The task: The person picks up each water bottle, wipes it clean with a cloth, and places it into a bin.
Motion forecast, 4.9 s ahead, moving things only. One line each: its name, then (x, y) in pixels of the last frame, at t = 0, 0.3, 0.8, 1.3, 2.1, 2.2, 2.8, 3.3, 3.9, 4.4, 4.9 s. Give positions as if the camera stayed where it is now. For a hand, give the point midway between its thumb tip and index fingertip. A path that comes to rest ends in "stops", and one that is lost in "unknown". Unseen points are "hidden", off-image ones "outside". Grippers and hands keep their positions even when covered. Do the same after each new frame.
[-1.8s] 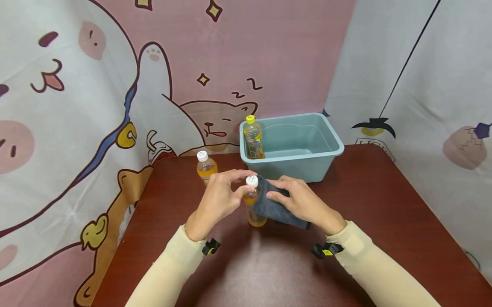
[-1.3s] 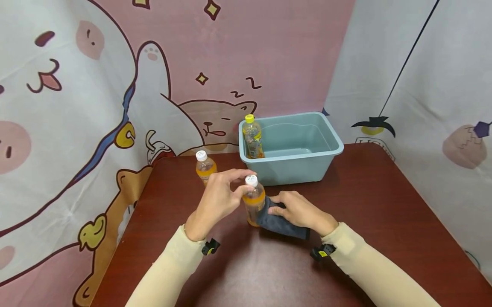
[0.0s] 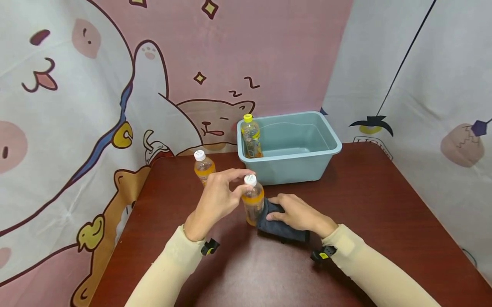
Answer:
dark gray cloth: (281, 223) (281, 217) (279, 208) (272, 199) (280, 209) (280, 214) (282, 221) (283, 222) (288, 222) (291, 213) (290, 207)
right hand: (269, 210) (269, 203) (269, 193) (264, 183) (268, 196) (268, 200) (270, 213) (270, 215) (273, 212) (278, 200) (279, 193)

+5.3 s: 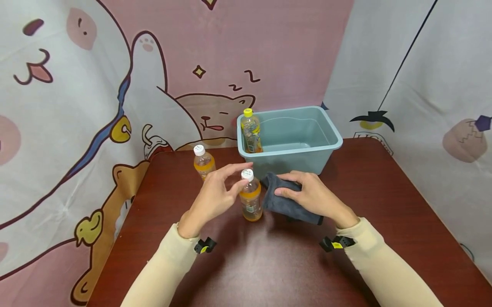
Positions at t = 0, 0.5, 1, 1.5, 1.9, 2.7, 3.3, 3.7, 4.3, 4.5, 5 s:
dark gray cloth: (290, 200) (277, 193) (268, 196) (270, 197) (273, 199) (279, 213) (281, 215) (280, 209) (278, 199) (274, 193) (273, 196)
right hand: (279, 186) (269, 179) (263, 181) (262, 184) (266, 189) (267, 208) (267, 210) (268, 200) (266, 187) (263, 182) (262, 183)

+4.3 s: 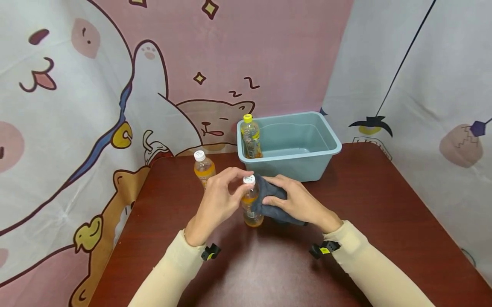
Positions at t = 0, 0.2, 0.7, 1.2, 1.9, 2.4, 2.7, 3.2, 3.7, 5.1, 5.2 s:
dark gray cloth: (278, 203) (274, 197) (272, 201) (275, 203) (280, 219) (280, 220) (280, 220) (279, 214) (280, 207) (275, 201) (276, 202)
right hand: (266, 191) (263, 186) (262, 187) (266, 191) (268, 213) (268, 213) (268, 211) (266, 203) (267, 194) (265, 189) (266, 189)

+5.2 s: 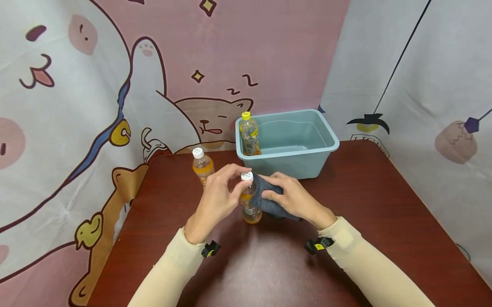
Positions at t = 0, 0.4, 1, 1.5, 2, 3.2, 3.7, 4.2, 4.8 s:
dark gray cloth: (274, 199) (276, 209) (278, 215) (279, 215) (282, 213) (285, 198) (267, 194) (267, 196) (274, 212)
right hand: (264, 186) (266, 197) (267, 209) (268, 209) (271, 207) (273, 184) (262, 177) (261, 185) (266, 205)

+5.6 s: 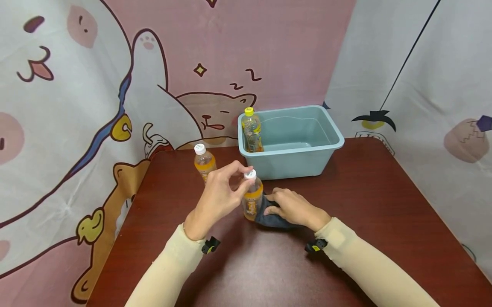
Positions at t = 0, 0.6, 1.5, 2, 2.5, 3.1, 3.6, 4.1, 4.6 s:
dark gray cloth: (278, 214) (278, 211) (269, 193) (270, 194) (269, 197) (276, 204) (277, 213) stops
right hand: (267, 208) (268, 198) (264, 179) (263, 184) (264, 187) (267, 197) (267, 208) stops

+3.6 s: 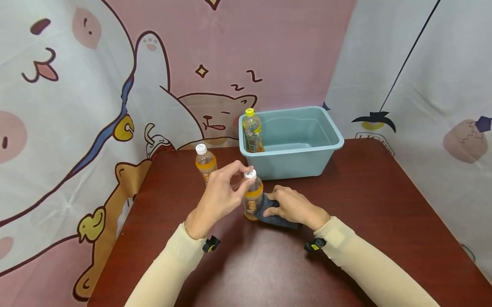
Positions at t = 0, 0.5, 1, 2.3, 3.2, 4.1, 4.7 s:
white-capped bottle with orange label: (253, 197) (252, 197) (251, 197) (251, 197) (250, 195) (254, 117) (253, 128)
dark gray cloth: (278, 212) (278, 214) (278, 214) (273, 194) (285, 210) (296, 213) (299, 217)
left hand: (258, 178) (258, 178) (259, 178) (259, 178) (258, 174) (244, 87) (259, 99)
right hand: (267, 208) (268, 209) (269, 208) (267, 181) (276, 200) (288, 206) (290, 211)

